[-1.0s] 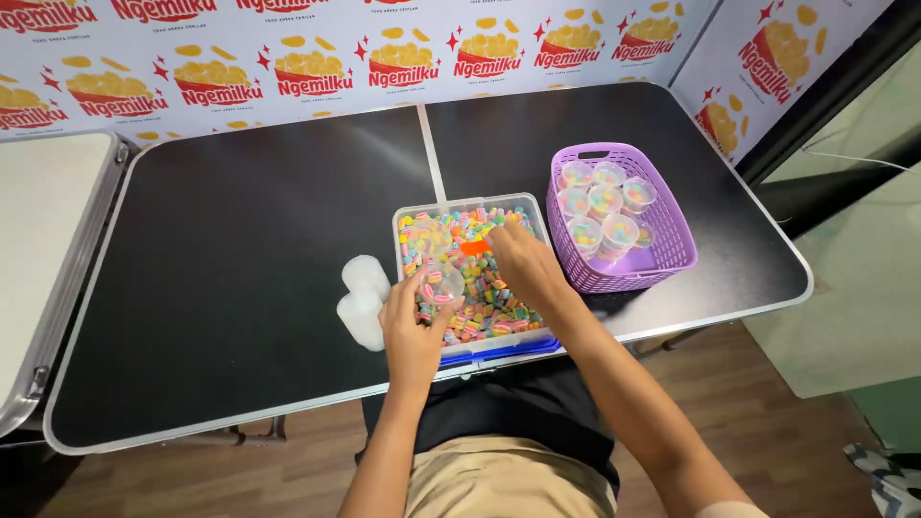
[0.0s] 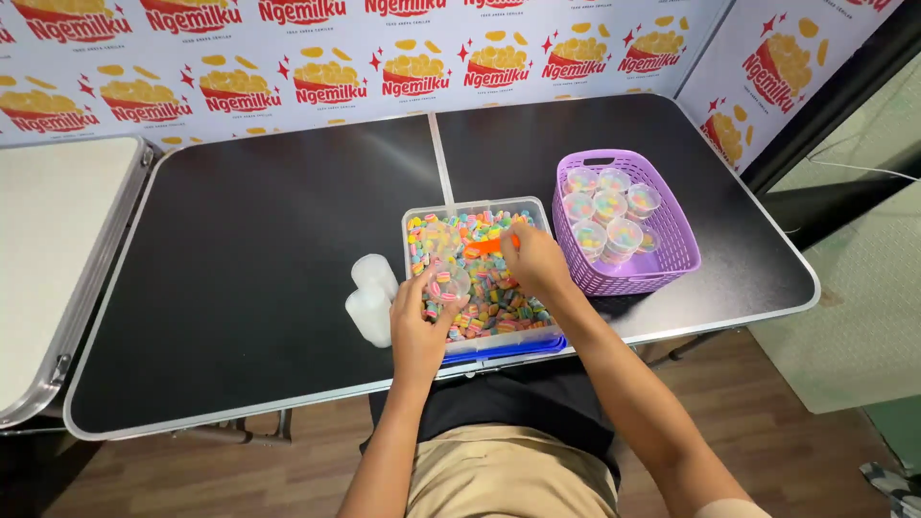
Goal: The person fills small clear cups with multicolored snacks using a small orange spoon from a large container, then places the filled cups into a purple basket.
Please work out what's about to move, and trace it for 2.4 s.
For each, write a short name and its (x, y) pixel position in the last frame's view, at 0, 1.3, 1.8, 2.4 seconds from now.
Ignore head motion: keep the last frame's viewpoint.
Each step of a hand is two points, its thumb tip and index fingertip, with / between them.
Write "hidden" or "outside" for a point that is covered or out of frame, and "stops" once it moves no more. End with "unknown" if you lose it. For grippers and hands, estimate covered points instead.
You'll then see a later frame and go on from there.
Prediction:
small orange spoon: (489, 246) (458, 279) stops
right hand: (506, 239)/(507, 246) (473, 263)/(469, 264) (475, 262)/(471, 261) (474, 268)/(475, 268)

